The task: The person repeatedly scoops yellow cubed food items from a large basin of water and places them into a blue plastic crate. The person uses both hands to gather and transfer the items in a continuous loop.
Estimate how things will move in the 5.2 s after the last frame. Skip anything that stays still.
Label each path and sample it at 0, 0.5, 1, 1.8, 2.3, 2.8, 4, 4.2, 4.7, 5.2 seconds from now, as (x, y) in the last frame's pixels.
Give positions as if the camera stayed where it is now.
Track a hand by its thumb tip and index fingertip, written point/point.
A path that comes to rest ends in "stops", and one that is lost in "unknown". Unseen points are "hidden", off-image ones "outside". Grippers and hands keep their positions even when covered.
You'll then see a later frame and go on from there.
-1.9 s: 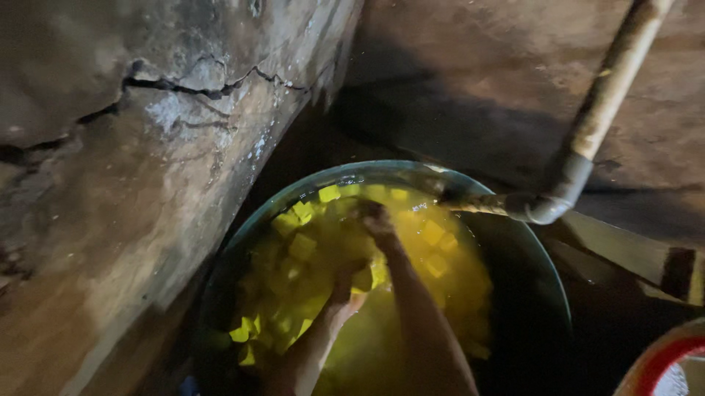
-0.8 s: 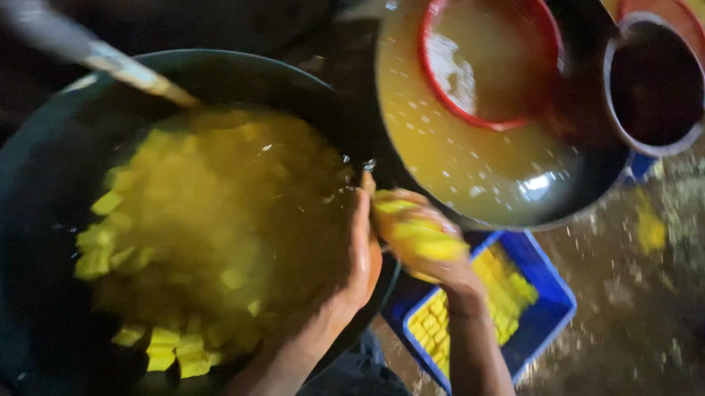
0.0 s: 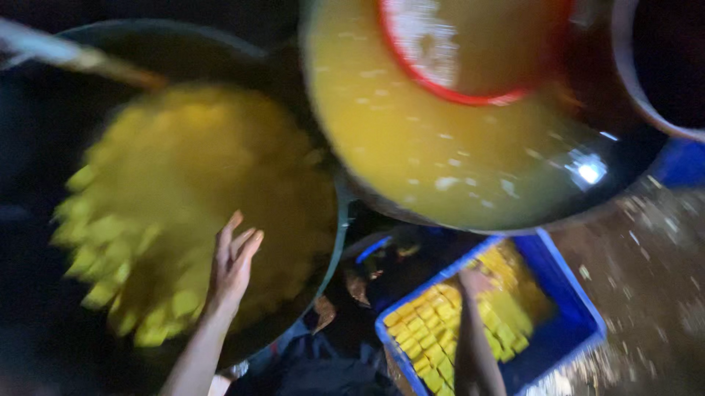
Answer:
bunch of yellow tofu cubes: hidden hidden hidden hidden (217, 182) (204, 186) (237, 173) (266, 180) (488, 301) (501, 310)
left hand: (257, 237)/(241, 215) (245, 256)/(236, 250) (245, 237)/(250, 234) (213, 190)/(223, 183) (192, 171)/(214, 164) (177, 178)/(193, 166) (227, 155)/(239, 144) (251, 154)/(273, 147) (366, 245)/(346, 194) (257, 227)/(226, 200)
right hand: (459, 251)/(485, 242) (429, 238)/(443, 218) (262, 204)/(266, 194) (182, 149)/(185, 140) (212, 180)/(216, 168) (144, 131)/(144, 110) (224, 182)/(232, 158) (247, 205)/(249, 131) (515, 330)/(495, 281) (486, 287)/(517, 289)

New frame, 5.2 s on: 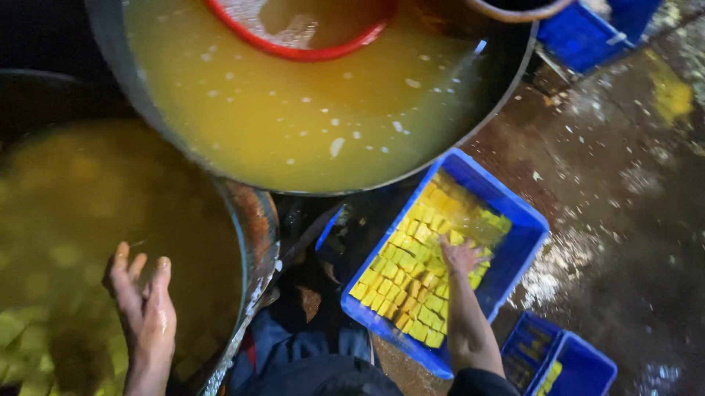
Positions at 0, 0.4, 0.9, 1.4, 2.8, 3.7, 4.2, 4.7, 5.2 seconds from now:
bunch of yellow tofu cubes: hidden hidden hidden (114, 231) (115, 231) (138, 221) (131, 233) (115, 234) (96, 214)
left hand: (163, 263)/(120, 246) (113, 272)/(55, 266) (168, 265)/(145, 273) (125, 224)/(109, 230) (89, 225)/(97, 213) (116, 222)/(126, 203) (104, 242)/(107, 220) (87, 244)/(91, 221) (78, 206)/(89, 196)
right hand: (442, 229)/(471, 220) (445, 223)/(461, 201) (219, 192)/(201, 179) (179, 184)/(163, 169) (196, 223)/(175, 185) (124, 237)/(116, 213) (123, 165)/(120, 143) (119, 170)/(115, 149) (91, 227)/(101, 206)

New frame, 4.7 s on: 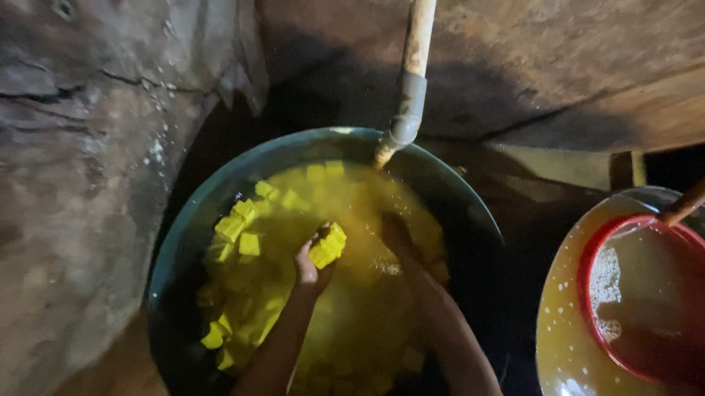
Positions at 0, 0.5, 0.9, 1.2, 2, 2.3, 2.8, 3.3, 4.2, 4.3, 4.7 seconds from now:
bunch of yellow tofu cubes: (327, 245) (363, 251) (407, 297) outside hidden hidden hidden hidden hidden hidden hidden
bunch of yellow tofu cubes: hidden hidden hidden hidden hidden hidden hidden hidden (330, 234) (320, 241) (319, 244)
left hand: (311, 234)/(326, 223) (356, 232)/(365, 232) (405, 265)/(420, 260) outside (356, 290)/(339, 251) (328, 294)/(326, 289) (338, 282)/(327, 266) (348, 267)/(344, 253) (329, 217)/(339, 213) (322, 219)/(332, 215) (309, 228)/(322, 227)
right hand: (375, 222)/(383, 207) (368, 268)/(373, 253) (389, 328)/(419, 270) outside outside outside (387, 319)/(386, 307) (361, 192)/(362, 183) (327, 233)/(328, 213) (311, 221)/(308, 205) (277, 191)/(274, 181)

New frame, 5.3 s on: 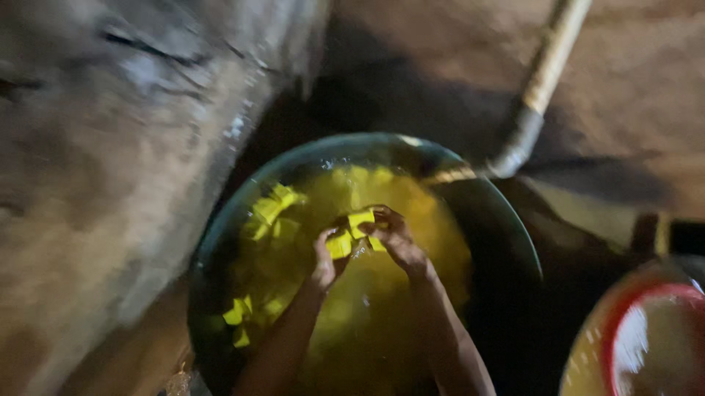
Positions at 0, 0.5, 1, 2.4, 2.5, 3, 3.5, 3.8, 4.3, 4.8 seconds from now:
bunch of yellow tofu cubes: (344, 241) (424, 290) outside hidden hidden hidden hidden hidden hidden hidden
bunch of yellow tofu cubes: hidden hidden hidden hidden hidden (405, 259) (361, 220) (364, 251) (359, 250) (360, 256)
left hand: (339, 225)/(348, 222) (407, 268)/(422, 263) outside (344, 310)/(346, 303) (347, 311)/(349, 302) (360, 252)/(355, 243) (341, 225)/(341, 224) (356, 227)/(367, 225) (354, 237)/(366, 233) (367, 257)/(369, 242)
right hand: (368, 224)/(361, 214) (404, 315)/(448, 278) outside (386, 330)/(391, 317) (389, 326)/(394, 315) (389, 254)/(399, 246) (354, 217)/(352, 207) (372, 255)/(373, 243) (348, 195)/(360, 185) (344, 190)/(351, 173)

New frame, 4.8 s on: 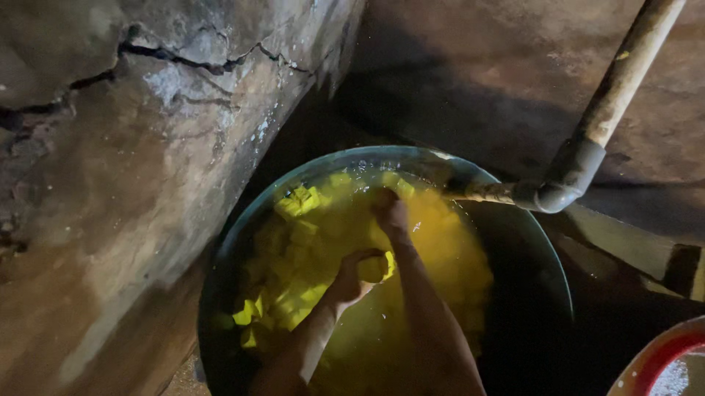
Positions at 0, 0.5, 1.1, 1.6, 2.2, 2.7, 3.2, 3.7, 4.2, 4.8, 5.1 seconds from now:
bunch of yellow tofu cubes: (376, 267) (365, 259) (417, 296) outside outside hidden hidden hidden hidden hidden hidden
bunch of yellow tofu cubes: hidden hidden hidden hidden hidden hidden hidden hidden (360, 224) (386, 272) (386, 273)
left hand: (383, 270)/(387, 254) (365, 250)/(374, 244) (410, 268)/(427, 266) outside outside outside (306, 298)/(316, 286) (355, 218)/(356, 220) (371, 229)/(371, 218) (384, 241)/(393, 239) (392, 259)/(397, 252)
right hand: (366, 197)/(375, 180) (356, 187)/(360, 171) (438, 330)/(434, 299) outside outside outside (393, 323)/(395, 291) (396, 245)/(406, 223) (392, 219)/(396, 207) (387, 265)/(394, 252) (410, 243)/(421, 233)

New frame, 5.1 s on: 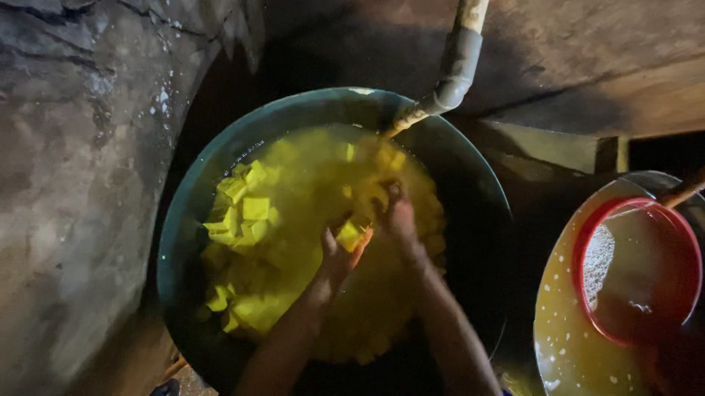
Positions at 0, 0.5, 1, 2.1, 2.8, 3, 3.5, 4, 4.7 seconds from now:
bunch of yellow tofu cubes: (350, 234) (344, 224) (356, 211) outside outside outside hidden hidden hidden
bunch of yellow tofu cubes: hidden hidden hidden hidden hidden hidden hidden (374, 215) (344, 222)
left hand: (353, 219)/(356, 211) (333, 210)/(344, 205) (338, 198)/(353, 193) outside/(491, 355) (438, 343)/(436, 288) (374, 268)/(373, 245) (319, 292)/(314, 283) (328, 240)/(313, 223) (318, 194)/(320, 202)
right hand: (366, 200)/(375, 188) (338, 159)/(348, 147) (366, 215)/(365, 204) outside outside outside (356, 279)/(357, 261) (368, 222)/(371, 208) (354, 225)/(350, 213)

